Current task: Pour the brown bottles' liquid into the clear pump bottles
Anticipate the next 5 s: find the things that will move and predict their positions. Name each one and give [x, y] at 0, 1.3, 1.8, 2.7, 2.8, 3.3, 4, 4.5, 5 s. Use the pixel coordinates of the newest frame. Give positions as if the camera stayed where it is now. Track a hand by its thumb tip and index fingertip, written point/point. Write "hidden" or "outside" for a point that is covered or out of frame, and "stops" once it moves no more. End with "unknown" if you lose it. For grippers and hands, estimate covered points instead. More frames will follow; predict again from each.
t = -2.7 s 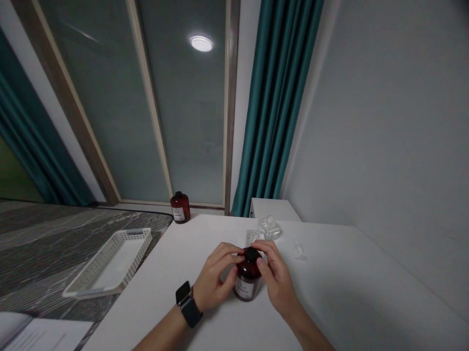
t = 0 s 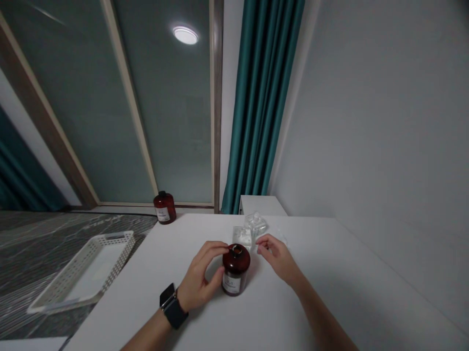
brown bottle with white label: [234, 270] [220, 262] [209, 253] [209, 254] [210, 253] [216, 255] [216, 257] [217, 259] [214, 254]
clear square pump bottle: [242, 237] [242, 237] [241, 241] [240, 248] [240, 250] [238, 258] [239, 253] [240, 258] [238, 257]
left hand: [222, 266]/[230, 253] [229, 274]/[221, 240] [216, 256]/[209, 230] [217, 258]/[211, 234] [217, 258]/[213, 234] [225, 270]/[219, 237] [225, 265]/[219, 237] [228, 270]/[221, 239] [222, 276]/[218, 239]
right hand: [258, 246]/[255, 244] [258, 241]/[257, 237] [244, 247]/[244, 233] [237, 260]/[243, 234] [237, 261]/[243, 236] [235, 275]/[240, 238] [234, 268]/[244, 238] [235, 266]/[246, 242] [237, 265]/[249, 236]

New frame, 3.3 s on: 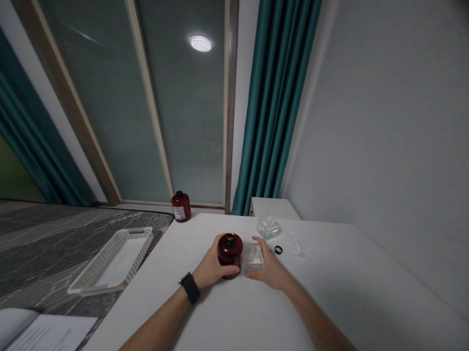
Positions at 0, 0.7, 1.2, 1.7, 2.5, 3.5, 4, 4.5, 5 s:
right hand: [248, 276]/[253, 239] [248, 267]/[258, 239] [250, 266]/[260, 243] [251, 265]/[263, 237] [251, 272]/[259, 235] [252, 271]/[264, 243] [252, 271]/[262, 241] [252, 268]/[262, 245] [253, 267]/[262, 245]

